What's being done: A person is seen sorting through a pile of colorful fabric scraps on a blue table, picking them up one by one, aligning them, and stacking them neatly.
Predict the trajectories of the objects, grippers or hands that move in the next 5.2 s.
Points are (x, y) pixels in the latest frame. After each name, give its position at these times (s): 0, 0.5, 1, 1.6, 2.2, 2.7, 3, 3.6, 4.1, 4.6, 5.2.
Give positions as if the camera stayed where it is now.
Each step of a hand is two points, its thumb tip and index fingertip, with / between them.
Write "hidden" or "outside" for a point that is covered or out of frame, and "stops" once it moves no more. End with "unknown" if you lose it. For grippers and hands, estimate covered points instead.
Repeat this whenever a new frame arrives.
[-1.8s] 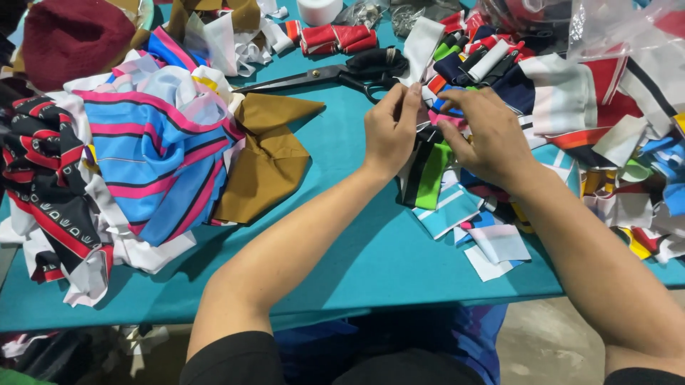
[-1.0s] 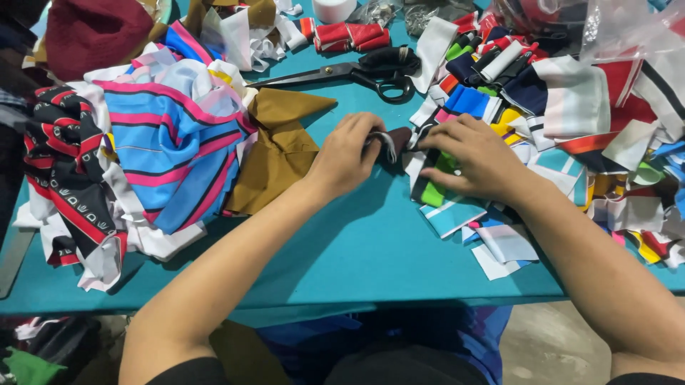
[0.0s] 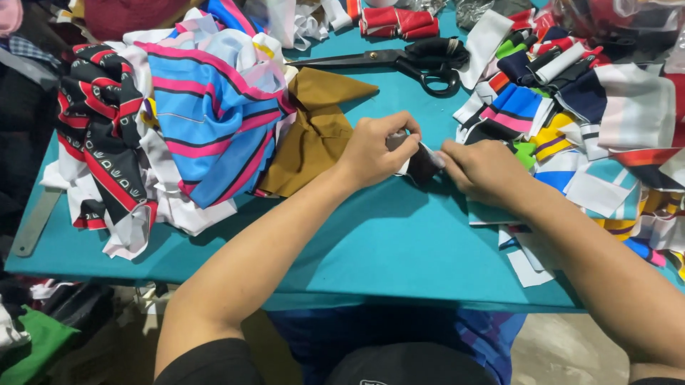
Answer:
brown and white fabric strip: (420, 158) (419, 163) (421, 163) (432, 151) (427, 145) (437, 148) (429, 143) (408, 132) (387, 124) (401, 133) (393, 129)
green, black and white striped fabric scrap: (518, 155) (529, 157) (554, 163) stops
left hand: (416, 137)/(412, 144) (409, 144)/(425, 143) (412, 149)/(428, 137) (404, 132)/(414, 129) (390, 120)/(394, 113) (416, 143)/(424, 133) (451, 174)/(443, 145) (355, 87)/(343, 65) (418, 150)/(422, 140) (444, 145)/(426, 140) (430, 140)/(425, 135)
right hand: (438, 162)/(449, 162) (473, 151)/(493, 123) (423, 176)/(432, 137) (458, 126)/(452, 131) (464, 141)/(461, 120) (441, 155)/(461, 156) (449, 134)/(442, 123) (455, 136)/(467, 129) (468, 116)/(467, 110) (451, 130)/(446, 123) (447, 130)/(435, 135)

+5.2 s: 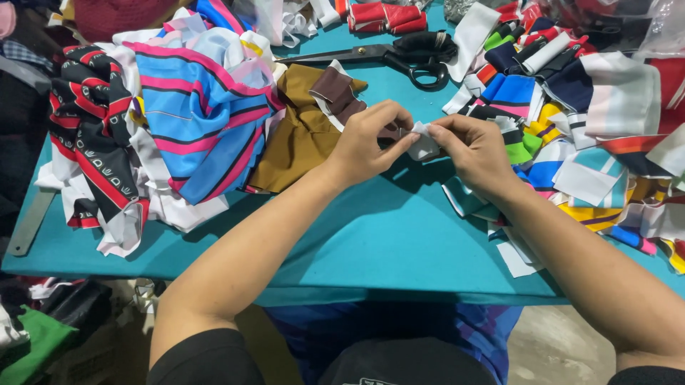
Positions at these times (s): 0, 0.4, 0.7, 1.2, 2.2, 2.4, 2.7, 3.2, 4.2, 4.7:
brown and white fabric strip: (380, 124) (379, 126) (386, 126) (490, 125) (448, 137) (442, 141) (436, 145) (446, 162) (491, 147) (493, 150)
left hand: (416, 133)/(410, 129) (420, 141)/(415, 131) (415, 142)/(405, 136) (394, 141)/(386, 145) (295, 124)/(301, 108) (287, 133)/(286, 132) (290, 127)/(267, 140) (299, 171)/(304, 155) (346, 167)/(340, 168) (342, 163)/(336, 170)
right hand: (433, 124)/(422, 129) (419, 137)/(414, 135) (446, 113)/(443, 115) (613, 89)/(622, 86) (625, 119)/(625, 114) (605, 127)/(610, 125) (604, 120)/(603, 124) (596, 135)/(590, 133) unknown

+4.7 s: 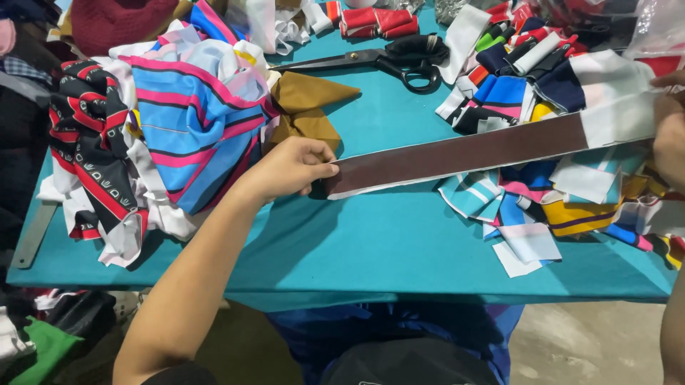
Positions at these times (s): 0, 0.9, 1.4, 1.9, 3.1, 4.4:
brown and white fabric strip: (487, 150) (497, 143) (493, 149) (488, 147) (509, 136) (394, 168)
left hand: (337, 167)/(331, 175) (369, 184)/(379, 165) (362, 183)/(362, 179) (377, 198)/(387, 171) (517, 213)/(521, 145) (360, 151)/(355, 150)
right hand: (661, 95)/(653, 77) (667, 88)/(670, 104) (656, 94)/(655, 84) (602, 100)/(611, 76) (682, 64)/(662, 80) (409, 158)/(411, 135)

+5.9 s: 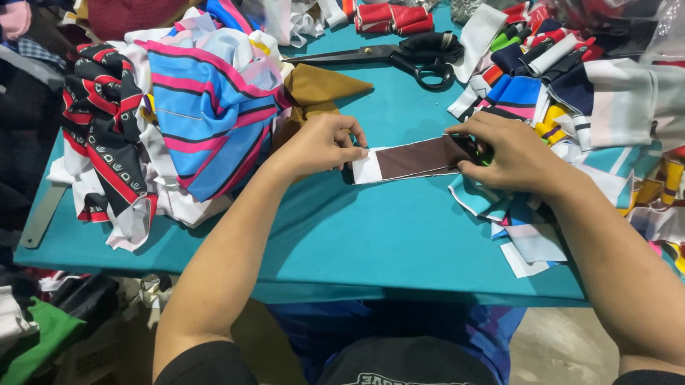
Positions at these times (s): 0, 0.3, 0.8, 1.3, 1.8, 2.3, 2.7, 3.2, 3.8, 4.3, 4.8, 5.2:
brown and white fabric strip: (415, 159) (417, 159) (418, 163) (416, 161) (419, 159) (422, 153) (427, 150) (441, 150) (444, 143) (429, 155) (404, 159) (410, 161)
left hand: (366, 155)/(361, 152) (367, 156)/(362, 153) (365, 154)/(363, 151) (366, 159)/(361, 150) (367, 162)/(356, 159) (369, 167)/(363, 155) (368, 163)/(363, 152) (420, 190)/(436, 141) (476, 205)/(491, 155) (391, 163)/(393, 159) (380, 147)/(381, 145) (396, 175)/(392, 156)
right hand: (462, 165)/(446, 133) (471, 155)/(462, 141) (466, 150)/(467, 139) (460, 148)/(467, 136) (479, 145)/(485, 143) (480, 137)/(480, 129) (491, 132)/(492, 127) (505, 126)/(509, 120) (503, 124)/(504, 118) (474, 128)/(473, 121) (388, 190)/(378, 172) (442, 212)/(421, 190)

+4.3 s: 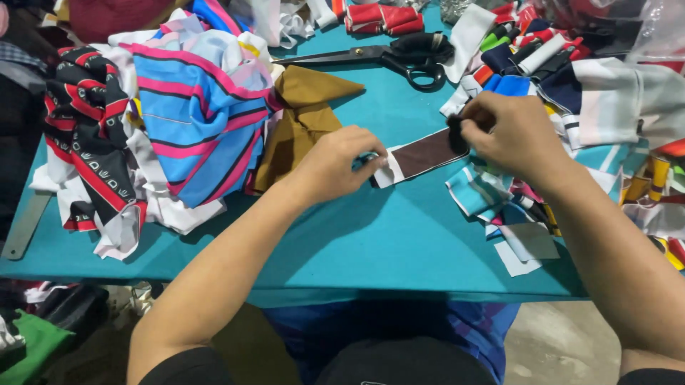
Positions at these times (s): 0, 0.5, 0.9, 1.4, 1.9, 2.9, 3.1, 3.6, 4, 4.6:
brown and white fabric strip: (422, 155) (397, 160) (402, 162) (405, 163) (404, 163) (410, 153) (426, 142) (421, 171) (423, 159) (425, 163)
left hand: (384, 163)/(386, 159) (372, 148)/(373, 146) (389, 175)/(384, 157) (383, 167)/(380, 155) (382, 164)/(382, 155) (407, 162)/(424, 126) (418, 154)/(423, 151) (411, 171)/(439, 156) (407, 166)/(419, 150) (412, 150)/(419, 136)
right hand: (465, 127)/(465, 120) (382, 191)/(372, 173) (436, 213)/(415, 191) (445, 171)/(459, 172) (467, 136)/(458, 97) (429, 154)/(431, 146) (448, 137)/(448, 133) (432, 172)/(412, 141) (435, 163)/(421, 149) (423, 158)/(419, 158)

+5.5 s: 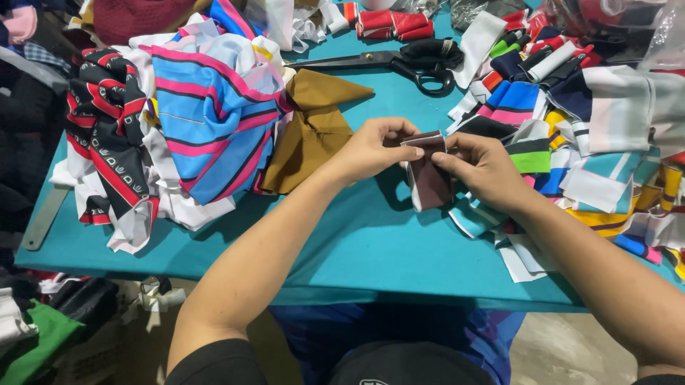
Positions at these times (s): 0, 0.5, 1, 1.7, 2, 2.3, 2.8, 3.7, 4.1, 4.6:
brown and white fabric strip: (428, 171) (426, 171) (427, 169) (427, 170) (430, 170) (438, 148) (426, 168) (430, 153) (432, 154) (426, 166)
left hand: (421, 153)/(424, 144) (421, 157)/(424, 147) (419, 145)/(425, 141) (427, 139)/(429, 145) (430, 149)/(432, 142) (437, 162)/(432, 149) (415, 168)/(424, 170) (411, 142)/(415, 133) (412, 146)/(414, 140) (427, 156)/(433, 149)
right hand: (431, 156)/(426, 158) (435, 152)/(434, 138) (444, 149)/(442, 142) (440, 150)/(442, 143) (436, 155)/(431, 137) (448, 135)/(448, 127) (439, 164)/(434, 150) (443, 162)/(438, 150) (451, 154)/(443, 142) (430, 180)/(424, 152)

